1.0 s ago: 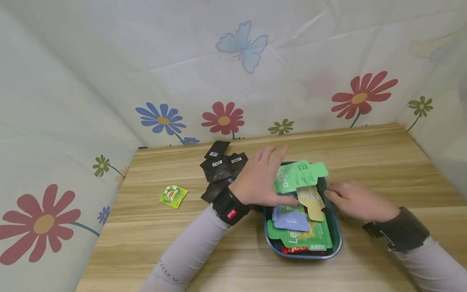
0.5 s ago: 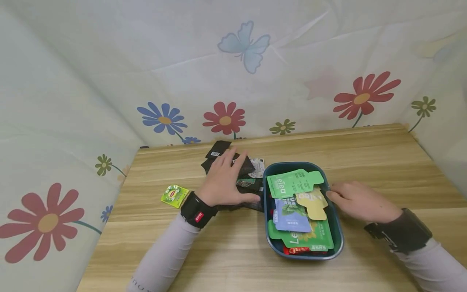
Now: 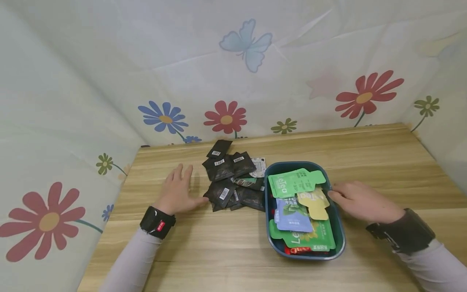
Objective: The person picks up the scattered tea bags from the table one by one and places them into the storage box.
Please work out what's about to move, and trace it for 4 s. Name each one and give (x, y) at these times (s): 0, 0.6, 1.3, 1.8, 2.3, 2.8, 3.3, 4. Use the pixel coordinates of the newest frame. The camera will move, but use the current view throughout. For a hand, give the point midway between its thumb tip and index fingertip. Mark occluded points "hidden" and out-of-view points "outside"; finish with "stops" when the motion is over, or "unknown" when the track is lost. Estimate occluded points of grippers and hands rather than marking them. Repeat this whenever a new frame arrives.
yellow-green Lipton tea bag: (177, 194) (179, 193) (189, 185) (244, 180) (296, 193) (300, 202) stops
left hand: (205, 180) (185, 188) (194, 183) (248, 178) (299, 191) (314, 196) (258, 158) (230, 165)

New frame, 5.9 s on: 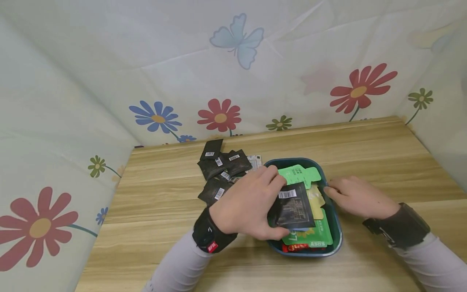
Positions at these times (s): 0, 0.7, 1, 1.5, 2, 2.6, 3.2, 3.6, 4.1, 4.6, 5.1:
black tea bag with barcode: (293, 206) (287, 230) stops
black tea bag with barcode: (212, 149) (212, 149) (212, 149) (213, 148) (215, 149) (217, 151) (244, 150) (293, 178) (314, 207) (309, 226) (309, 226)
left hand: (288, 207) (262, 167) (231, 145) (217, 146) (221, 151) (221, 153) (245, 153) (290, 182) (314, 210) (286, 180) (236, 155)

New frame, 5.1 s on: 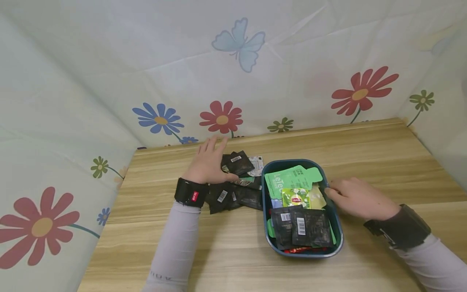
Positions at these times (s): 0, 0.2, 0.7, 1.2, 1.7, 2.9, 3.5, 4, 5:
black tea bag with barcode: (212, 165) (212, 165) (214, 165) (213, 165) (237, 162) (311, 227) (306, 233) stops
left hand: (237, 156) (226, 158) (218, 168) (217, 167) (243, 163) (323, 221) (263, 162) (228, 152) (220, 159)

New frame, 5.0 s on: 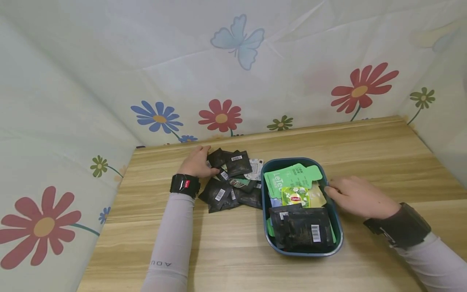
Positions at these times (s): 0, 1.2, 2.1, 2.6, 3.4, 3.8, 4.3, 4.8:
black tea bag with red label: (215, 159) (276, 186) (279, 191) stops
black tea bag with barcode: (239, 163) (239, 163) (239, 163) (239, 163) (244, 164) (243, 162) (261, 160) (293, 174)
left hand: (219, 158) (272, 172) (248, 154) (246, 159) (246, 164) (245, 162) (263, 163) (291, 179)

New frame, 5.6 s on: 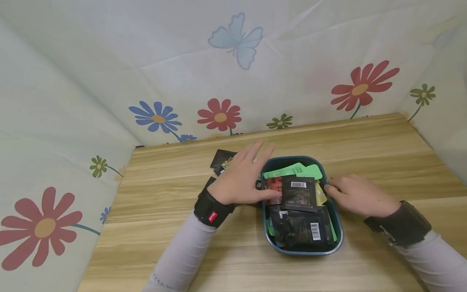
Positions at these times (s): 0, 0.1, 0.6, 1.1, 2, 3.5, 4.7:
black tea bag with white label: (255, 168) (255, 168) (255, 168) (252, 169) (244, 158) (316, 207) (316, 207)
black tea bag with green label: (228, 163) (228, 163) (228, 163) (228, 163) (228, 163) (228, 163) (238, 163)
left hand: (279, 168) (268, 161) (255, 161) (257, 168) (245, 157) (288, 187) (244, 162)

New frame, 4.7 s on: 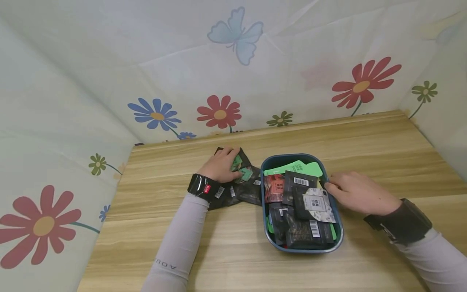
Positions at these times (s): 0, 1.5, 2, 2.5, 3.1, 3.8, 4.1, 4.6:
black tea bag with green label: (238, 161) (293, 196) (296, 203) (284, 213) stops
black tea bag with barcode: (219, 194) (219, 194) (219, 194) (219, 194) (219, 194) (207, 198) (206, 194) (220, 191)
left hand: (244, 160) (300, 192) (309, 204) (290, 197) (225, 189) (222, 192) (221, 190) (240, 184)

